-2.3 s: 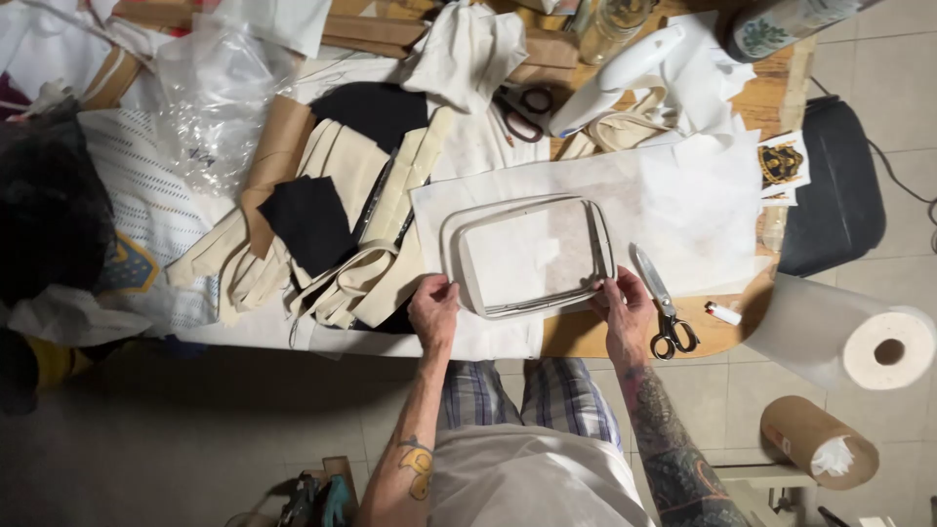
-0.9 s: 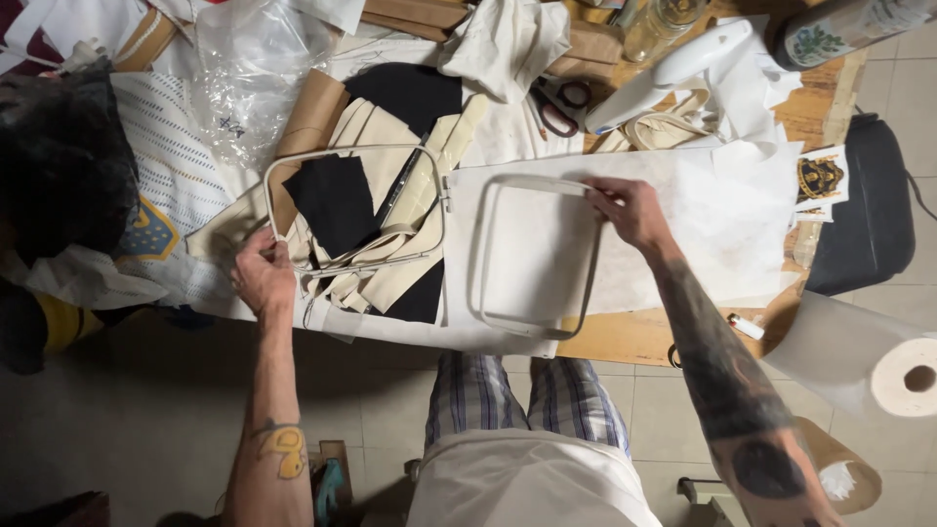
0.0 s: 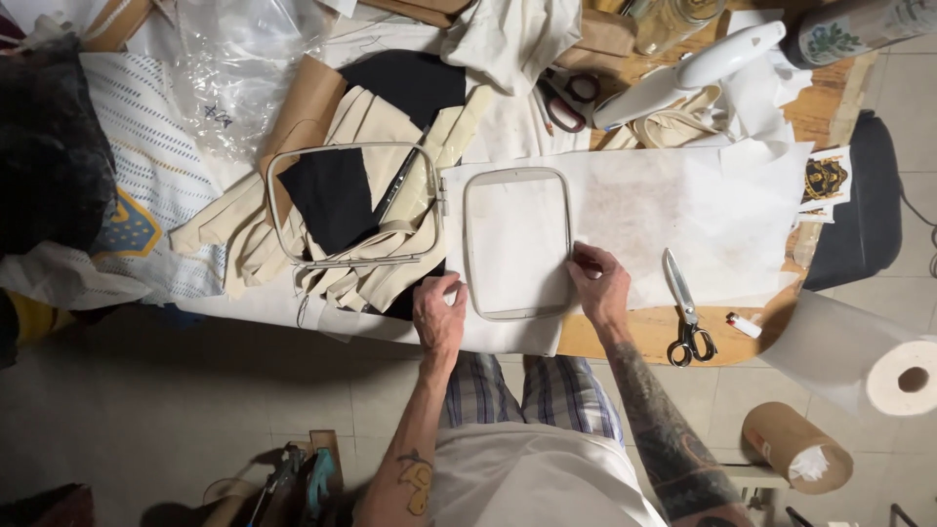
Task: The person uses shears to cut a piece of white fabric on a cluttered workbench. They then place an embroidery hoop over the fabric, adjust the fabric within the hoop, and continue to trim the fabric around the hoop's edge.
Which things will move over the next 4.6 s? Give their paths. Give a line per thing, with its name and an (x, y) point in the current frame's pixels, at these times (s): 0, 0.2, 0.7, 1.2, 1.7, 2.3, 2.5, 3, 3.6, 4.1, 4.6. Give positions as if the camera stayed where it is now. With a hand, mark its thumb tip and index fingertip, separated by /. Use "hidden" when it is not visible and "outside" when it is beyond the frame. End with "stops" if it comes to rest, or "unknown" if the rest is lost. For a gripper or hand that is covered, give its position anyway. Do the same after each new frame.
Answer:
outer embroidery hoop with screw clamp: (354, 205) (354, 205) (354, 205) (354, 205) (354, 207) (501, 231) (523, 247) (519, 238) (527, 240) (521, 240) (544, 240)
plain gray inner embroidery hoop: (517, 243) (515, 242) (515, 239) (514, 240) (564, 263) (625, 301) (642, 311) (638, 311) (497, 282) (407, 237) (322, 201)
left hand: (466, 288)/(459, 277) (469, 283)/(467, 278) (471, 274)/(465, 266) (461, 278)/(458, 271) (422, 245)/(433, 247) (471, 311)/(471, 316) (485, 312)/(485, 318) (485, 306)/(478, 320) (432, 291)/(436, 282) (375, 242)/(371, 226) (388, 229)/(385, 222)
right hand: (568, 268)/(576, 247) (566, 265)/(574, 246) (569, 262)/(574, 246) (563, 265)/(574, 250) (611, 292)/(621, 280) (672, 336)/(683, 325) (687, 348)/(698, 338) (685, 347)/(695, 338) (559, 311)/(567, 292) (568, 280)/(583, 268) (618, 242)/(610, 225)

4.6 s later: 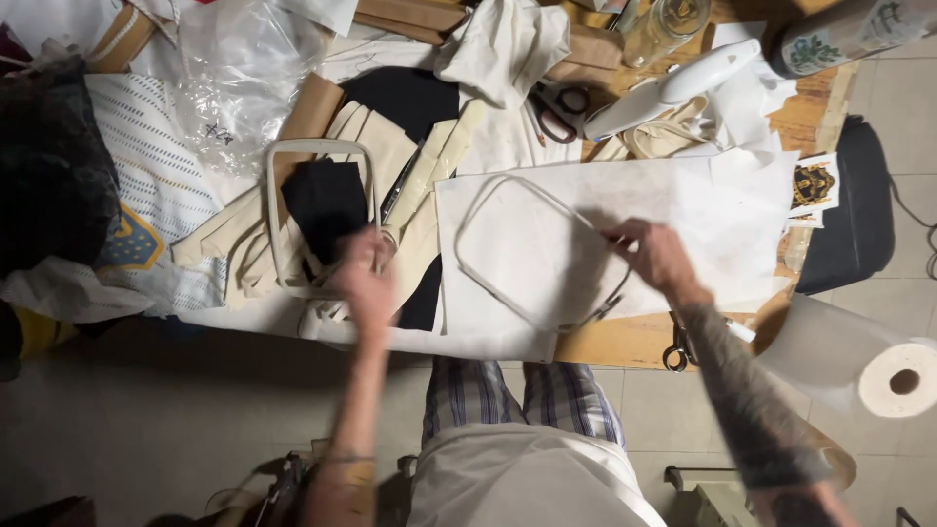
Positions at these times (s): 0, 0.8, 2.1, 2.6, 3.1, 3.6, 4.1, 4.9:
large black-handled shears: (676, 340) (676, 340) (676, 340) (676, 340) (701, 321) (691, 323) (697, 323) (663, 401)
left hand: (387, 244)/(383, 237) (465, 280)/(457, 272) (461, 282)/(450, 278) (461, 283)/(452, 278) (469, 286)/(459, 281) (484, 296)/(468, 282) (567, 336)/(576, 303) (580, 323)/(587, 305)
right hand: (611, 252)/(603, 236) (610, 268)/(620, 241) (611, 273)/(619, 244) (612, 271)/(621, 246) (697, 333)/(704, 318) (685, 366)/(701, 357) (681, 369)/(691, 354) (657, 436)/(646, 442)

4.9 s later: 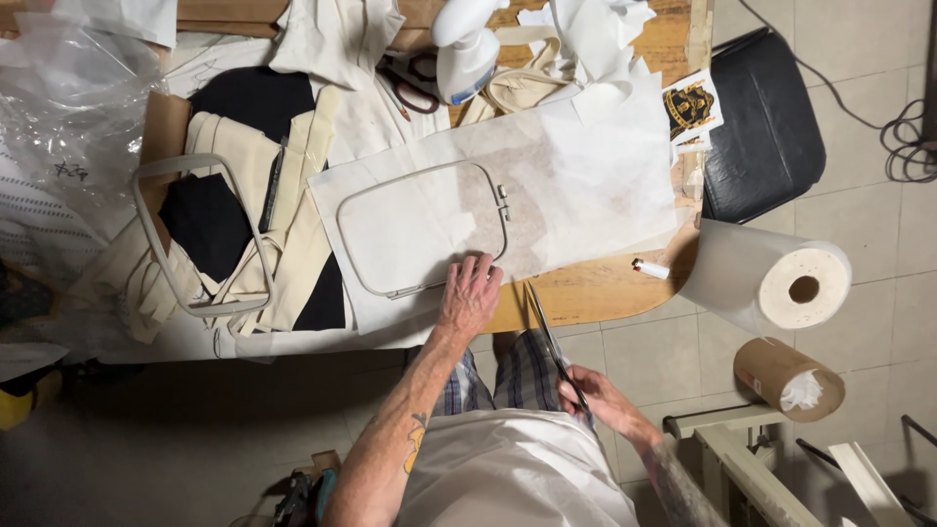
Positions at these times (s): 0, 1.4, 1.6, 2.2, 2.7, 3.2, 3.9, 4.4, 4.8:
large black-handled shears: (555, 351) (546, 312) (551, 307) (567, 309) (559, 303) stops
left hand: (490, 290)/(494, 270) (469, 290)/(480, 271) (476, 282)/(479, 285) (528, 269)/(527, 272) (533, 267)/(524, 277) stops
right hand: (564, 388)/(561, 396) (537, 337)/(558, 359) (544, 335)/(557, 355) (555, 337)/(568, 358) (548, 331)/(565, 351) stops

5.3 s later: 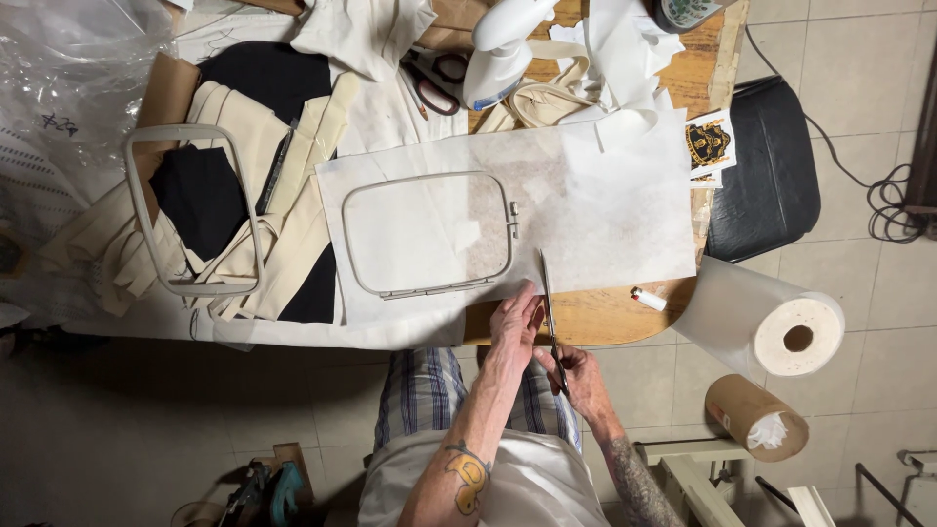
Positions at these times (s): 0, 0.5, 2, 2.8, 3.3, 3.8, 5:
large black-handled shears: (552, 322) (551, 323) (552, 304) (550, 296) (559, 324) (553, 271) (555, 276)
white fabric sheet: (508, 215) (508, 215) (512, 219) (516, 227) (519, 233) (517, 233) (522, 239)
left hand: (534, 284)/(525, 294) (534, 287)/(523, 296) (534, 291)/(525, 299) (532, 297)/(521, 308) (528, 301)/(518, 311) (532, 305)/(520, 314) (526, 317)/(516, 323)
right hand: (536, 351)/(553, 376) (534, 353)/(552, 378) (538, 331)/(553, 355) (530, 322)/(546, 349) (550, 347)/(554, 379) (537, 293)/(545, 323) (537, 296)/(544, 332)

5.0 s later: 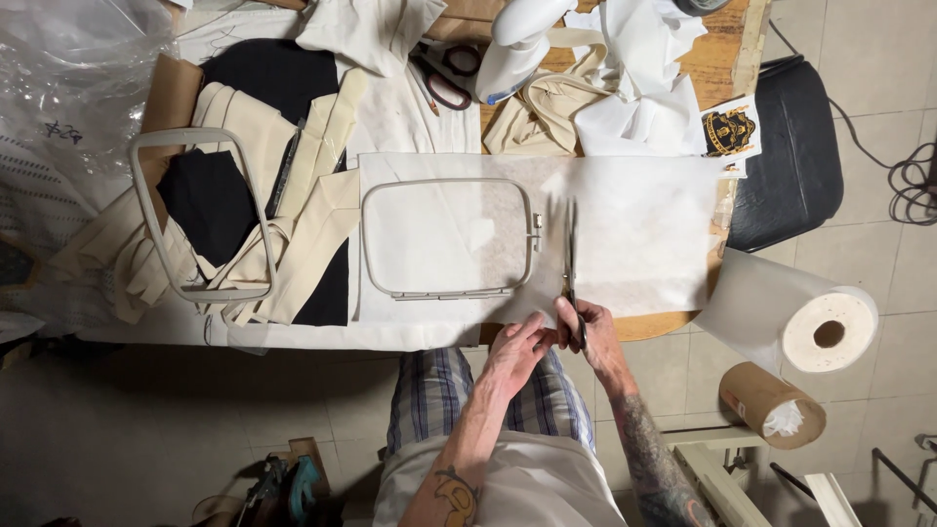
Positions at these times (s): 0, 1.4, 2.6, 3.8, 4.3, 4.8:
large black-handled shears: (571, 275) (576, 302) (586, 283) (574, 232) (572, 226) (571, 222)
white fabric sheet: (536, 237) (535, 243) (548, 226) (546, 213) stops
left hand: (542, 317)/(531, 323) (548, 231)/(554, 202) (557, 172)/(592, 176) (548, 161)/(593, 149) (545, 164)/(588, 148) (543, 167)/(587, 150)
right hand: (553, 297)/(561, 333) (559, 336)/(571, 359) (587, 316)/(571, 319) (559, 261)/(568, 284) (558, 253)/(568, 276) (553, 252)/(569, 275)

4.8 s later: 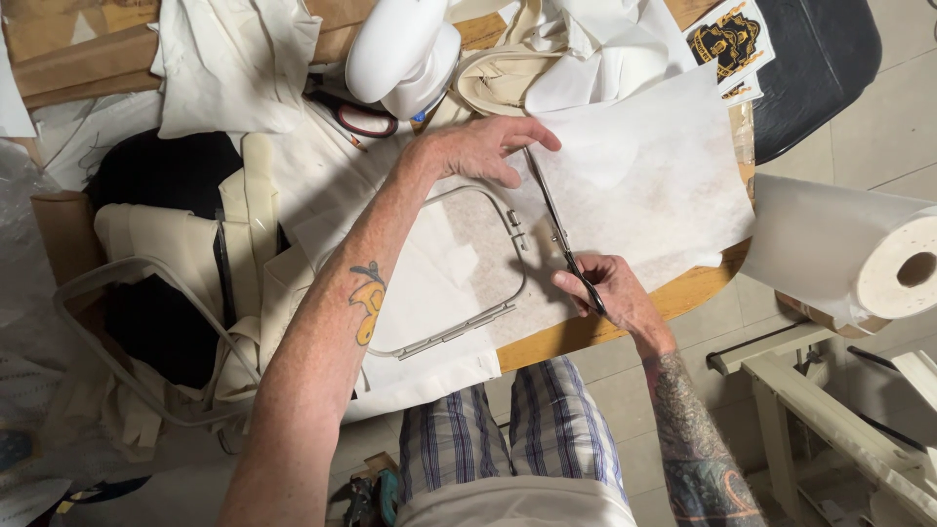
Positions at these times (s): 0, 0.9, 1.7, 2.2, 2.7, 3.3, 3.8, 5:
outer embroidery hoop with screw clamp: (432, 272) (432, 272) (432, 272) (412, 293) (480, 263) (381, 291) (268, 256) hidden
plain gray inner embroidery hoop: (157, 340) (157, 340) (157, 340) (157, 340) (157, 340) (157, 340) (157, 340) (77, 359)
large black-handled shears: (561, 236) (640, 331) (614, 273) stops
white fabric sheet: (527, 239) (417, 365) (417, 365) (374, 361) (400, 402) hidden outside (311, 337)
white fabric offcut: hidden (435, 222) (68, 147) stops
left hand: (509, 182)/(556, 143) (285, 319)/(279, 315) (385, 404)/(366, 388) (399, 382)/(365, 381) (396, 388)/(386, 392) outside (230, 410)/(192, 384) (222, 346)/(210, 311)
right hand: (551, 277)/(576, 296) (651, 376)/(652, 353) (504, 295)/(503, 260) (454, 247)/(454, 230) (560, 283)/(566, 273) (455, 317)/(462, 310) (403, 405)/(409, 396) (420, 326)/(440, 301)

